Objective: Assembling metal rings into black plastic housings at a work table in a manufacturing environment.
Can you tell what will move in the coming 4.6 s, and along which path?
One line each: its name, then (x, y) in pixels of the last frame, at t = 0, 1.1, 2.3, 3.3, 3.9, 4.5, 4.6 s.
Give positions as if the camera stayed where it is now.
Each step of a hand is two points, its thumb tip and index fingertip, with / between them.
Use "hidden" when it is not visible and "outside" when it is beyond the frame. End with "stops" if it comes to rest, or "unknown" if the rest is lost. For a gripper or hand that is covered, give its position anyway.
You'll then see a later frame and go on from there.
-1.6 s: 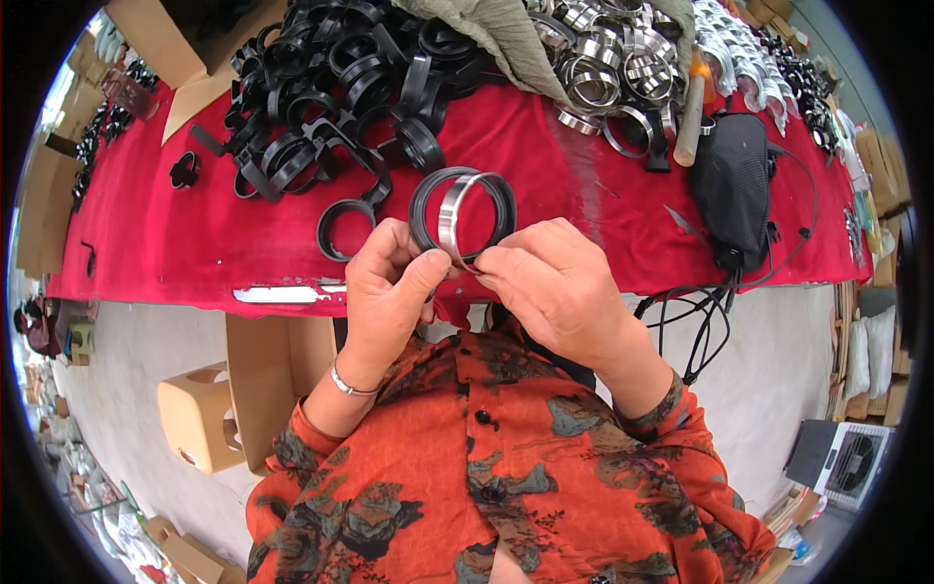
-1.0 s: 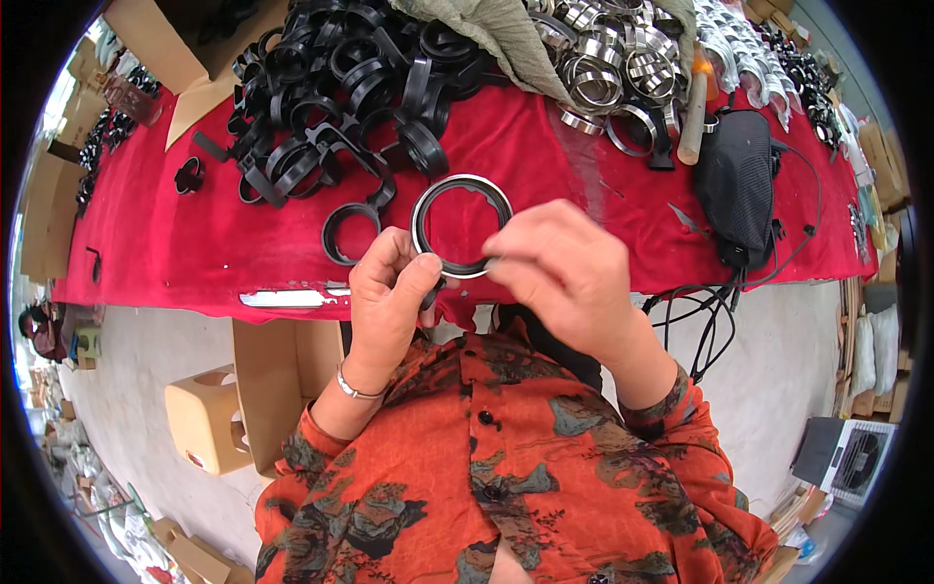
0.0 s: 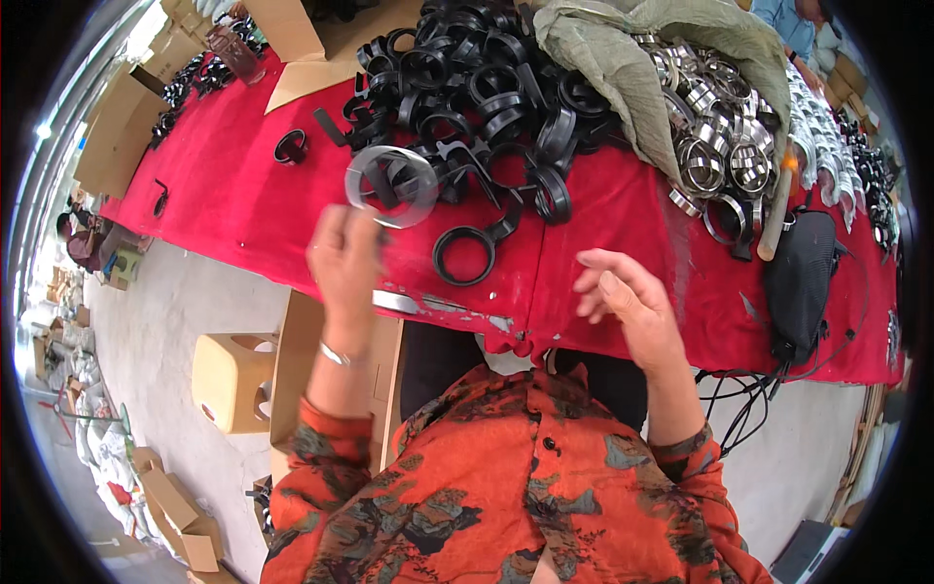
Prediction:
black plastic ring housing: (391, 188) (307, 148) stops
shiny metal ring: (391, 187) (312, 143) stops
black plastic ring housing: (464, 254) (464, 254) (489, 215) (519, 280) (564, 280) (566, 316) (566, 318)
shiny metal ring: (684, 201) (621, 271) (623, 264) (545, 283) (577, 288) (571, 317) (570, 320)
left hand: (373, 208)/(376, 225) (582, 266)/(592, 252) (496, 219)/(494, 204) (492, 306)/(510, 310) (539, 334)/(547, 303) (518, 302)/(530, 331) (518, 303)/(533, 333)
right hand: (606, 277)/(588, 257) (664, 265)/(646, 271) (629, 288)/(622, 287) (551, 312)/(551, 306) (572, 323)/(571, 305) (602, 295)/(598, 284) (596, 296)/(587, 290)

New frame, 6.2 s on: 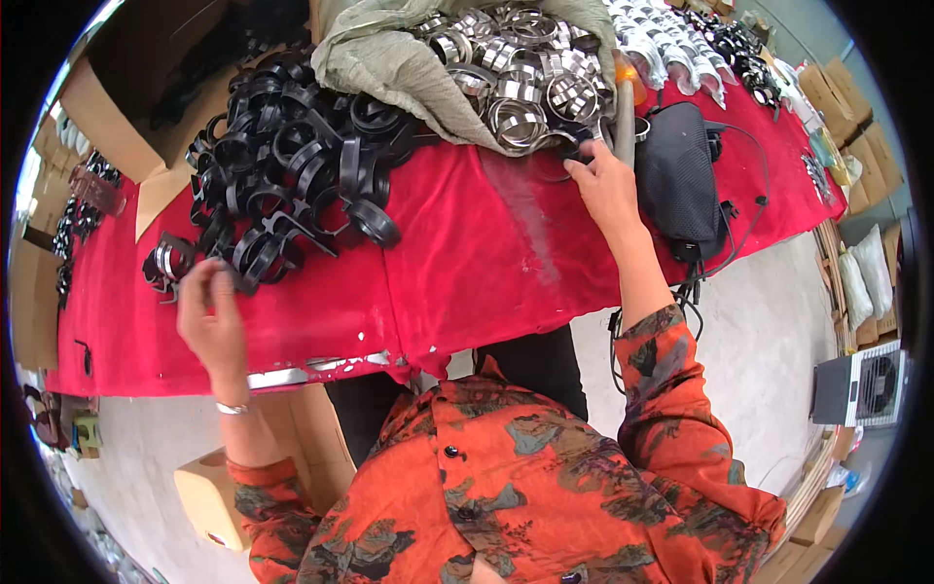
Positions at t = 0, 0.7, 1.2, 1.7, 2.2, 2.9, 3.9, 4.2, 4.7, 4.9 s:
black plastic ring housing: (372, 223) (372, 223) (372, 223) (372, 223) (375, 217) (432, 269) (419, 276) (410, 290) (420, 305) (397, 302)
shiny metal ring: (555, 158) (454, 254) (421, 292) (455, 262) (481, 255) (493, 250) (415, 282) (407, 294) (419, 307) (395, 303)
left hand: (221, 273)/(217, 263) (406, 279)/(413, 259) (379, 297)/(395, 286) (347, 280)/(342, 266) (362, 226)/(370, 212) (457, 298)/(432, 230) (418, 319)/(415, 304) (384, 308)/(396, 320) (381, 318)/(404, 335) (364, 312)/(392, 329)
right hand: (569, 166)/(582, 155) (497, 232)/(484, 245) (471, 261)/(443, 262) (493, 260)/(483, 267) (513, 257)/(504, 260) (510, 269)/(505, 269) (439, 314)/(427, 302) (441, 318)/(432, 305) (454, 274)/(437, 268) (425, 312)/(416, 268)

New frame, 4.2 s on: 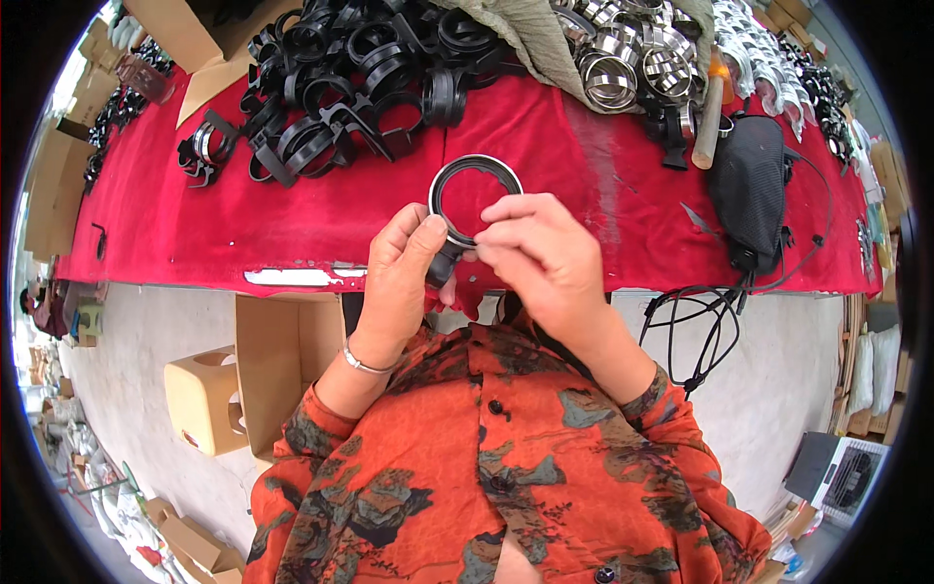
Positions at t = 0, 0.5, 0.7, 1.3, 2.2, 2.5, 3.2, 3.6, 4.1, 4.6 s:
black plastic ring housing: (474, 203) (483, 220) (459, 211) (215, 146) (207, 134) stops
shiny metal ring: (476, 200) (483, 218) (458, 210) (214, 146) (202, 135) stops
shiny metal ring: (609, 82) (609, 82) (609, 82) (609, 82) (604, 149) (529, 196) (502, 205) (491, 208) (478, 199) (532, 182)
left hand: (440, 216)/(447, 235) (435, 225)/(453, 251) (416, 216)/(440, 243) (227, 178)/(217, 179) (469, 208)/(469, 179) (506, 198)/(510, 202) (458, 222)/(472, 189) (433, 207)/(463, 185) (440, 208)/(449, 212) (424, 156)/(414, 135)
right hand: (500, 241)/(495, 225) (525, 198)/(506, 190) (484, 231)/(482, 186) (621, 177)/(614, 166) (608, 126)/(598, 119) (558, 176)/(554, 151) (560, 199)/(537, 188) (547, 191)/(531, 197) (499, 241)/(501, 217) (535, 219)/(537, 215)

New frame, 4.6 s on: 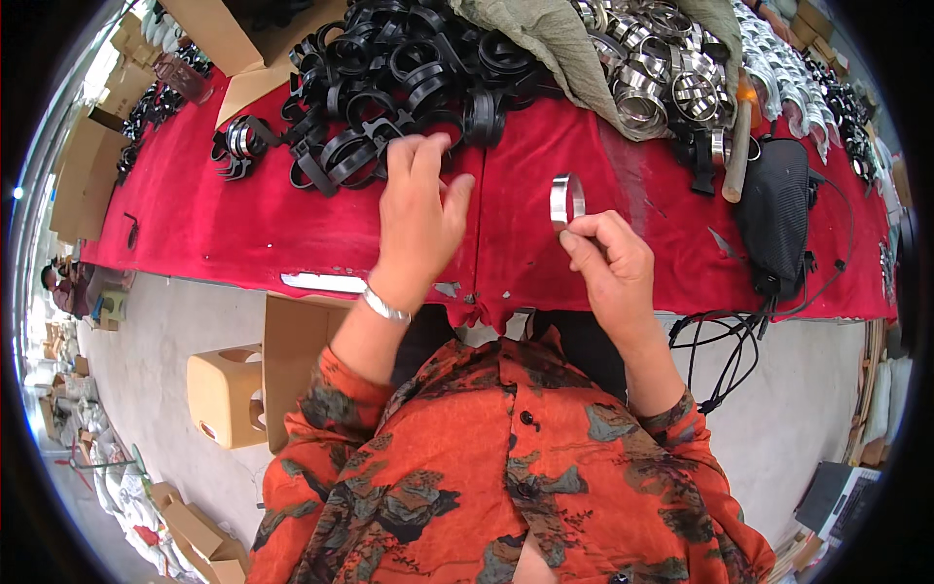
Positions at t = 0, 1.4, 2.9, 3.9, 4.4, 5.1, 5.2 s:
black plastic ring housing: (441, 133) (454, 233) (489, 239) (479, 268) (261, 189) (249, 146) (249, 146)
shiny metal ring: (566, 206) (449, 244) (491, 240) (472, 266) (258, 188) (241, 144) (241, 144)
left hand: (463, 176)/(454, 154) (443, 272)/(428, 239) (444, 251)/(451, 255) (471, 294)/(456, 261) (271, 202)/(260, 206) (316, 176)/(310, 154) (368, 192)/(368, 166)
right hand: (567, 241)/(569, 237) (469, 272)/(469, 266) (536, 221)/(531, 205) (509, 242)/(491, 218) (578, 218)/(565, 211) (661, 114)/(669, 100) (658, 118)/(665, 107)

